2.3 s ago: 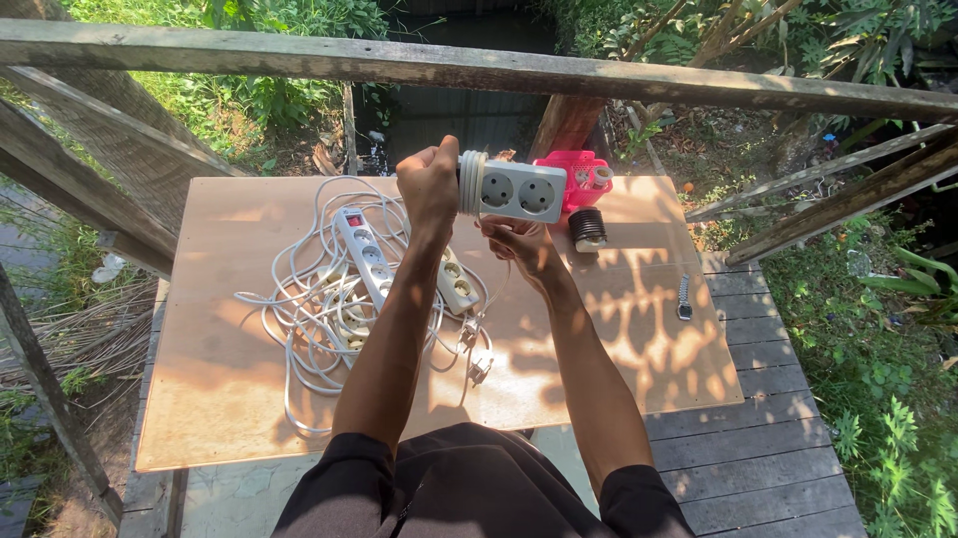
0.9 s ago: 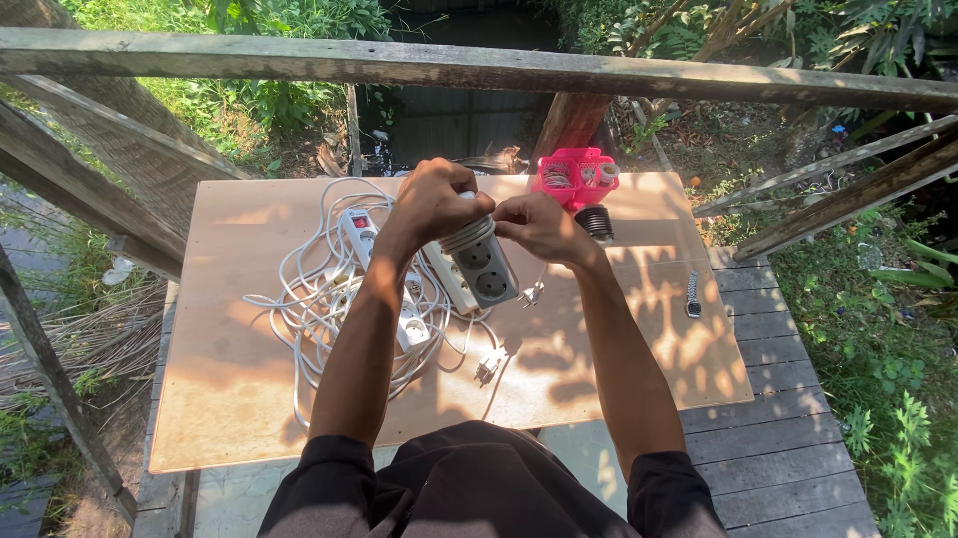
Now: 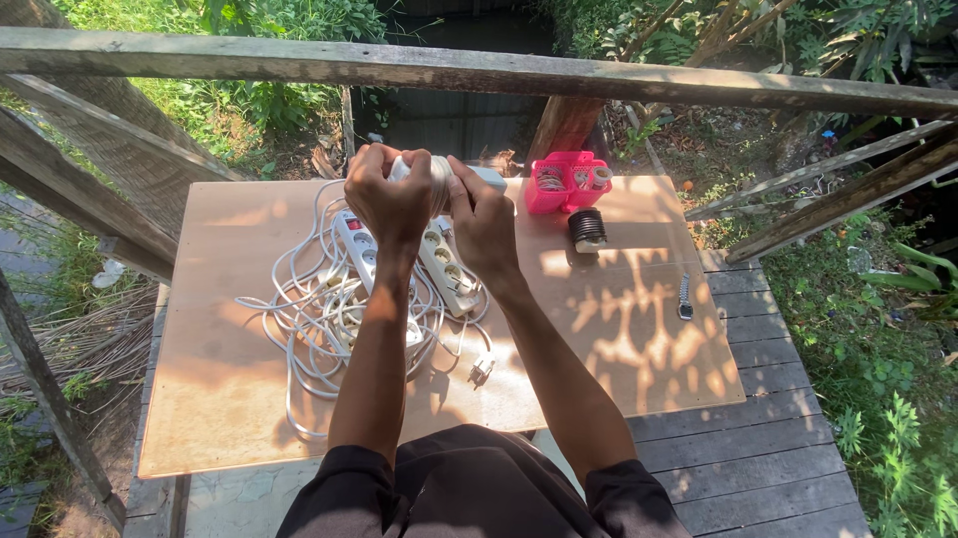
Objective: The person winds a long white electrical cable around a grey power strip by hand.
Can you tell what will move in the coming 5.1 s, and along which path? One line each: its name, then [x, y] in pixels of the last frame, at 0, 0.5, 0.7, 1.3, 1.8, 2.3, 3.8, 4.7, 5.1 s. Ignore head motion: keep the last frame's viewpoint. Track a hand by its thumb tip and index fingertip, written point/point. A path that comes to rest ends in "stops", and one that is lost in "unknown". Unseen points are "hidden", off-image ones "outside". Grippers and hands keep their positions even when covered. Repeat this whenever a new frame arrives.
grey power strip with white cable: [443, 181] [436, 164] [430, 161] [434, 167] [472, 205] [482, 231] [473, 206] [489, 189] [487, 185]
left hand: [412, 153]/[401, 169] [388, 136]/[396, 159] [373, 135]/[388, 162] [379, 135]/[393, 166] [433, 154]/[440, 178] [471, 178]/[461, 182] [439, 169]/[430, 185] [481, 208]/[454, 160] [489, 200]/[455, 150]
right hand: [455, 180]/[454, 160] [441, 215]/[443, 185] [441, 234]/[440, 208] [452, 238]/[445, 229] [491, 219]/[501, 219] [490, 208]/[501, 203] [460, 240]/[483, 183] [473, 205]/[504, 183] [473, 203]/[518, 172]

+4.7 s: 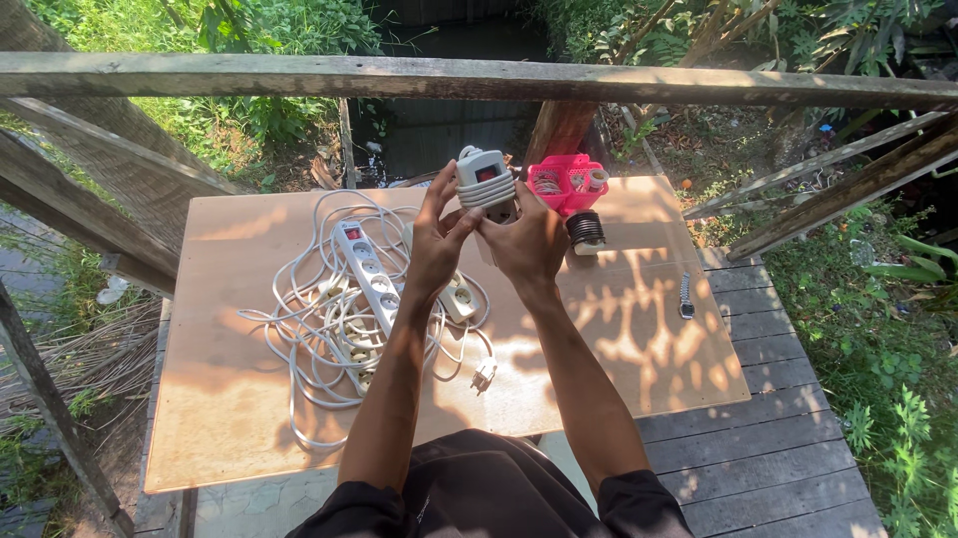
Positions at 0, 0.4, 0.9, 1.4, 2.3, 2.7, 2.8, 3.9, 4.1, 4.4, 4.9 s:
grey power strip with white cable: [486, 194] [484, 191] [469, 198] [474, 204] [470, 215] [464, 219] [467, 220] [470, 198] [467, 201] [455, 195] [450, 203]
left hand: [478, 214]/[450, 166] [486, 205]/[451, 156] [471, 190]/[442, 144] [470, 192]/[450, 154] [485, 207]/[459, 156] [473, 199]/[457, 153] [475, 201]/[460, 158] [489, 187]/[462, 141] [483, 182]/[451, 141] [465, 176]/[438, 144] [460, 180]/[437, 151]
right hand: [470, 210]/[501, 188] [471, 209]/[515, 177] [492, 213]/[511, 169] [492, 206]/[507, 173] [487, 217]/[501, 183] [509, 209]/[518, 205] [509, 207]/[518, 204] [532, 221]/[526, 206] [528, 223]/[510, 218] [515, 246]/[495, 219] [504, 228]/[507, 213]

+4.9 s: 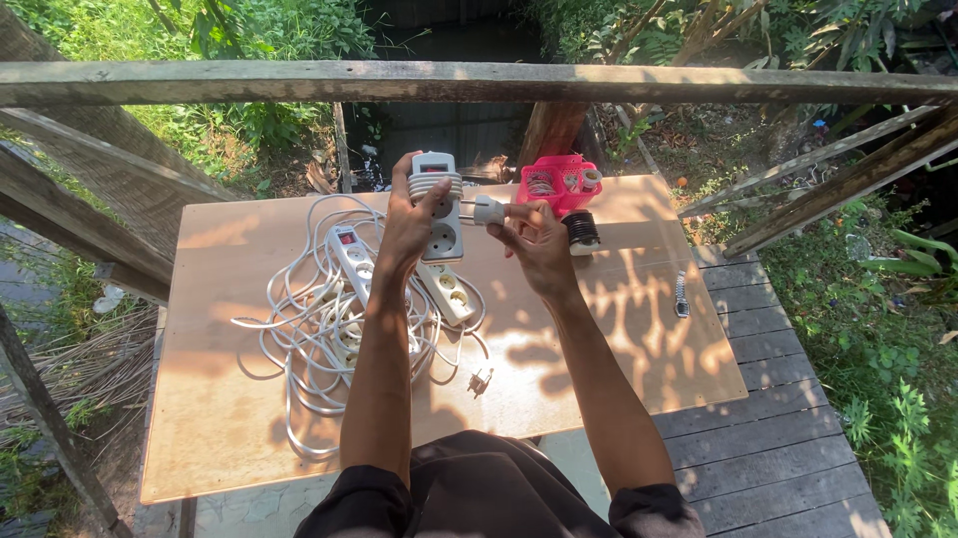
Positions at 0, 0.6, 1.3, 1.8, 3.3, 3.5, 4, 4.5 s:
grey power strip with white cable: [437, 205] [446, 211] [438, 198] [444, 192] [453, 195] [453, 193] [455, 194] [464, 204]
left hand: [446, 182]/[423, 153] [452, 188]/[430, 150] [400, 165]/[408, 133] [415, 158]/[412, 122] [414, 167]/[418, 133] [413, 166]/[419, 133] [415, 165]/[419, 131] [428, 168]/[436, 161]
right hand: [492, 229]/[495, 213] [476, 227]/[479, 206] [461, 247]/[467, 225] [461, 249]/[465, 219] [467, 227]/[454, 210] [466, 226]/[455, 207] [468, 226]/[459, 205] [496, 197]/[506, 160]

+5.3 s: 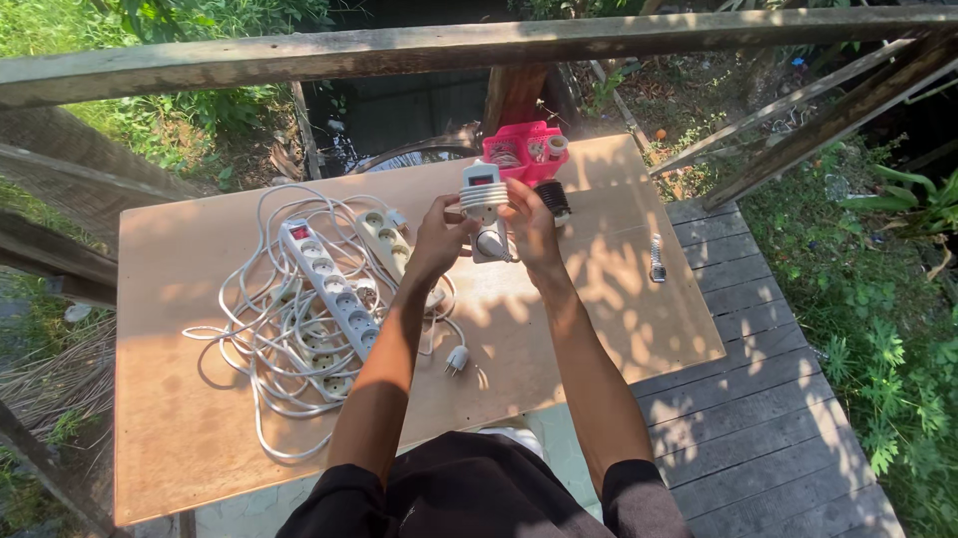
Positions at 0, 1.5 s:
grey power strip with white cable: [486, 212] [508, 213]
left hand: [478, 221]/[464, 198] [500, 216]/[495, 206]
right hand: [501, 205]/[504, 176] [514, 230]/[514, 212]

